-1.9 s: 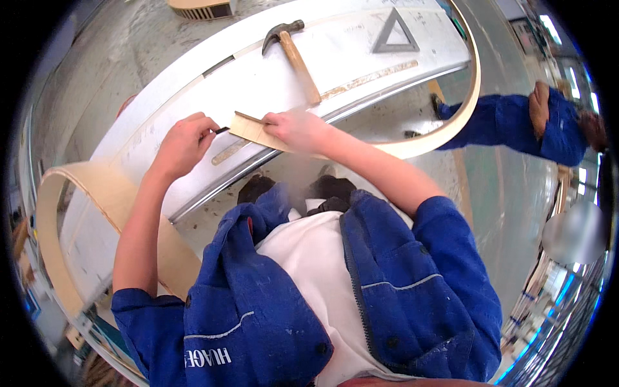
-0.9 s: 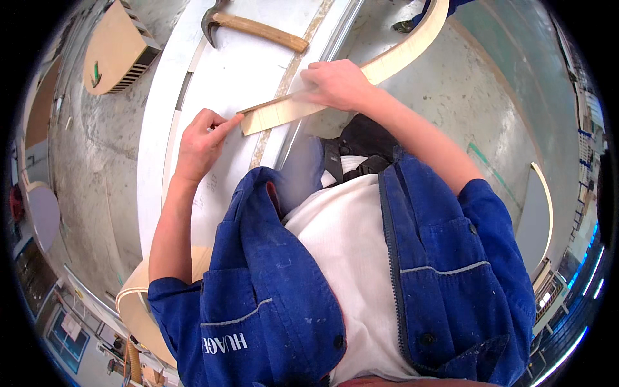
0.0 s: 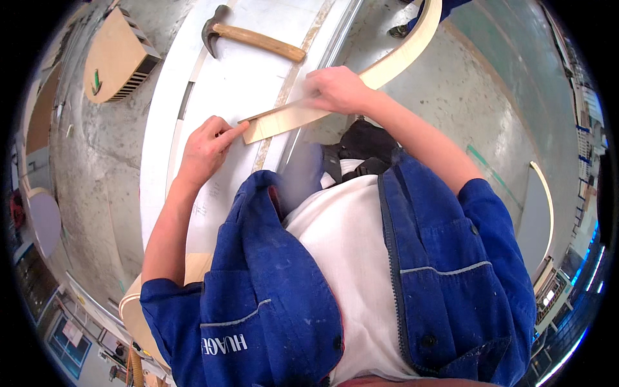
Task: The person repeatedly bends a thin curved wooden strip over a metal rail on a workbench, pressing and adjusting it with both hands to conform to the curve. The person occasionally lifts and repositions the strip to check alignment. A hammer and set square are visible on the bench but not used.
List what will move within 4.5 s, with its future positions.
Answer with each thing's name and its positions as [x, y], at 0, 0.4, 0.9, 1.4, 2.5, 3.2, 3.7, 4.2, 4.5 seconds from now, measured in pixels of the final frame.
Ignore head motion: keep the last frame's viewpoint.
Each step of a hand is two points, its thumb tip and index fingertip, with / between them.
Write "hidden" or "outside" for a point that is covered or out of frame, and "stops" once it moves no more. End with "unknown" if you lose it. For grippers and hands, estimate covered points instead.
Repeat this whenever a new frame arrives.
thin curved wooden strip: [411, 48] [411, 46] [418, 43] [421, 43] [426, 44] [465, 39] [476, 14] [443, 10] outside
small metal blade: hidden hidden [235, 127] hidden hidden hidden [280, 144] [290, 138] [299, 112]
left hand: [229, 139]/[247, 124] [234, 136]/[255, 122] [236, 134]/[253, 123] [250, 131]/[268, 118] [251, 129]/[267, 117] [261, 144]/[265, 136] [272, 148]/[269, 144] [289, 147]/[287, 145] [301, 119]/[300, 119]
right hand: [303, 105]/[314, 96] [303, 106]/[312, 97] [303, 104]/[313, 97] [301, 104]/[311, 97] [300, 106]/[309, 98] [289, 110]/[292, 103] [381, 63]/[377, 45] [402, 23]/[396, 23] [398, 34]/[393, 34]

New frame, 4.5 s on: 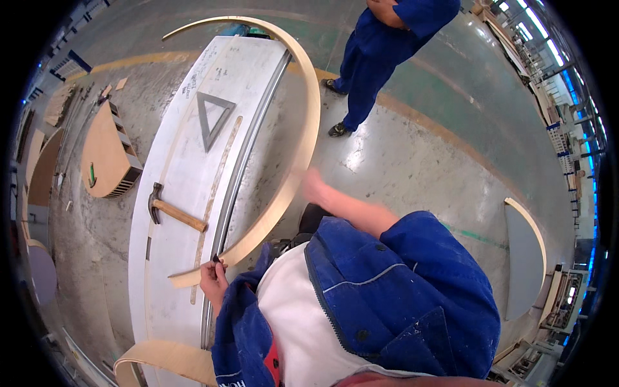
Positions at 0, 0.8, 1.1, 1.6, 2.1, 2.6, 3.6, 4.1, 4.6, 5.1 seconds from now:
thin curved wooden strip: [308, 143] [308, 143] [308, 143] [308, 143] [308, 143] [289, 185] [280, 201] [284, 198] [282, 195] [284, 188]
small metal blade: [216, 259] hidden hidden [326, 294] [244, 303] [193, 283] [192, 274] [206, 269] hidden hidden
left hand: [218, 264]/[217, 264] [278, 242]/[278, 244] [309, 310]/[308, 314] [330, 296]/[328, 297] [251, 304]/[248, 303] [198, 287]/[190, 285] [200, 278]/[193, 275] [215, 272]/[204, 271] [244, 254]/[231, 255] [250, 250]/[237, 251]
right hand: [291, 169]/[292, 167] [331, 127]/[326, 129] [324, 130]/[322, 134] [289, 153]/[290, 152] [220, 226]/[217, 222] [165, 273]/[161, 258] [161, 279]/[160, 286] [159, 277]/[157, 284] [158, 279]/[156, 284] [171, 281]/[157, 277]

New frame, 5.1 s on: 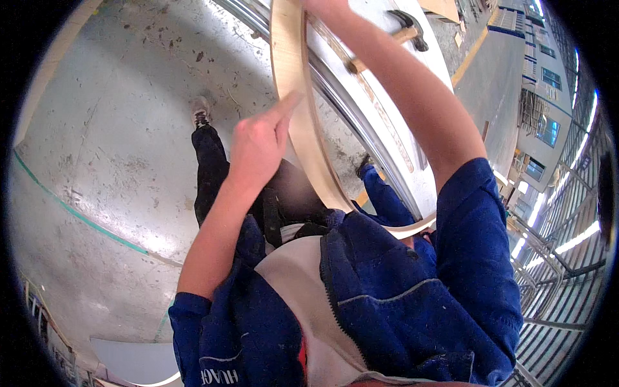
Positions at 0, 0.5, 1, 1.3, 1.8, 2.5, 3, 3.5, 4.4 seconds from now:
thin curved wooden strip: [324, 184] [331, 192] [334, 185] [335, 179] [338, 162] [344, 198] [353, 203] [347, 190] [348, 195]
small metal blade: hidden hidden hidden hidden hidden [324, 189] hidden hidden [249, 172]
left hand: [289, 117]/[298, 97] [298, 132]/[305, 112] [310, 166]/[315, 146] [318, 192]/[322, 172] [340, 219]/[344, 202] [322, 200]/[322, 185] [342, 213]/[341, 200] [350, 235]/[349, 220] [248, 193]/[253, 183]
right hand: outside outside outside outside outside [299, 114]/[299, 78] [298, 109]/[295, 74] [292, 117]/[289, 84] [343, 177]/[346, 176]

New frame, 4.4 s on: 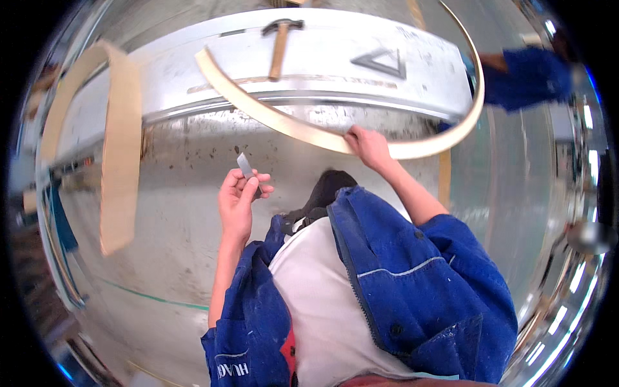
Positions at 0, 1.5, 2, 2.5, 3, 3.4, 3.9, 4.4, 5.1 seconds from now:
thin curved wooden strip: [392, 151] [370, 147] [372, 145] [372, 143] [373, 148] [358, 160] [411, 161] [388, 170] [354, 156]
left hand: [253, 178]/[254, 173] [343, 130]/[356, 132] [335, 128]/[345, 129] [305, 117]/[320, 123] [250, 102]/[275, 109] [213, 118]/[237, 111] [135, 143]/[146, 125] [129, 131]/[138, 115] [194, 123]/[212, 110]
right hand: [347, 137]/[351, 135] [363, 146]/[361, 130] [363, 140]/[359, 128] [362, 139]/[358, 130] [364, 147]/[359, 136] [335, 146]/[341, 143] [371, 141]/[368, 139] [365, 157]/[360, 153] [329, 142]/[341, 145]

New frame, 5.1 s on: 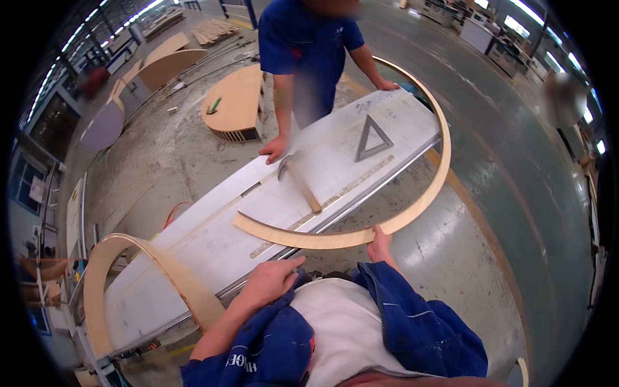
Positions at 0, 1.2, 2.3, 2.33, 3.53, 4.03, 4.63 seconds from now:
small metal blade: hidden [295, 226] [289, 208] [290, 208] [292, 204] hidden hidden
left hand: [294, 277]/[301, 260] [291, 234]/[293, 220] [289, 216]/[289, 203] [289, 216]/[288, 203] [290, 214]/[288, 196] [326, 230]/[344, 226] [331, 224]/[349, 223]
right hand: [372, 226]/[380, 222] [365, 227]/[369, 227] [365, 235]/[369, 236] [366, 235]/[371, 234] [325, 272]/[329, 267] [375, 220]/[365, 212] [367, 211]/[360, 208]

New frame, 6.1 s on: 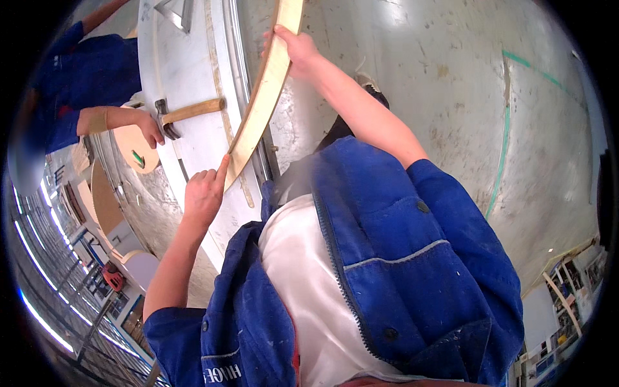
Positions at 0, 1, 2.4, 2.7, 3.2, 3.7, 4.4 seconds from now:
thin curved wooden strip: [286, 27] [300, 12] outside outside outside outside outside
small metal blade: hidden hidden [232, 172] [242, 162] [248, 157] [254, 152] [245, 146]
left hand: [215, 182]/[225, 155] [226, 192]/[224, 186] [237, 174]/[231, 175] [247, 164]/[241, 165] [282, 83]/[269, 90] [259, 152]/[253, 156] [247, 148]/[236, 149]
right hand: [276, 27]/[264, 36] [267, 89]/[274, 84] outside outside outside [269, 32]/[251, 34] [239, 136]/[232, 135]

